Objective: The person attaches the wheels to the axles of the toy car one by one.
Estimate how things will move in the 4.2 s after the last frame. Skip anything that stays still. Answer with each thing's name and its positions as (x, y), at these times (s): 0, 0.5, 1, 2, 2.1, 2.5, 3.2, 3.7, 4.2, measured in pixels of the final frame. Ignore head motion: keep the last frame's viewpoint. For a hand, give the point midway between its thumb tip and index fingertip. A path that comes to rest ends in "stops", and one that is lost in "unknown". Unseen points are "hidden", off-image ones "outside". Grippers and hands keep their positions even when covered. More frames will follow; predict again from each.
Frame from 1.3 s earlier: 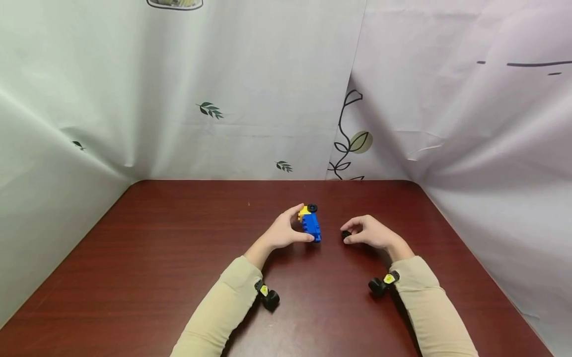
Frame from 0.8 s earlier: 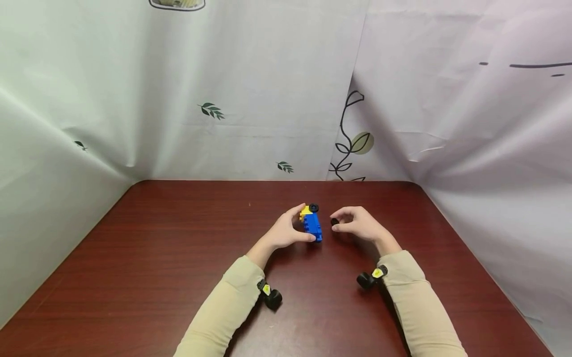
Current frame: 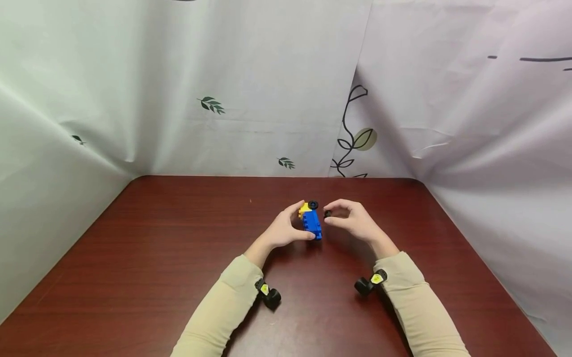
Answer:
blue and yellow toy car: (311, 219) (310, 218) (310, 217) (312, 219) (312, 218) (313, 221) (313, 216) (311, 212) (305, 206)
small black toy wheel: (328, 214) (322, 216) (318, 220) (321, 223) (321, 222) (322, 225) (322, 221) (320, 217) (314, 209)
left hand: (305, 218) (305, 217) (305, 215) (309, 217) (309, 217) (310, 219) (310, 215) (306, 211) (300, 205)
right hand: (322, 216) (320, 220) (314, 221) (313, 213) (314, 211) (315, 210) (315, 206) (317, 202) (318, 210)

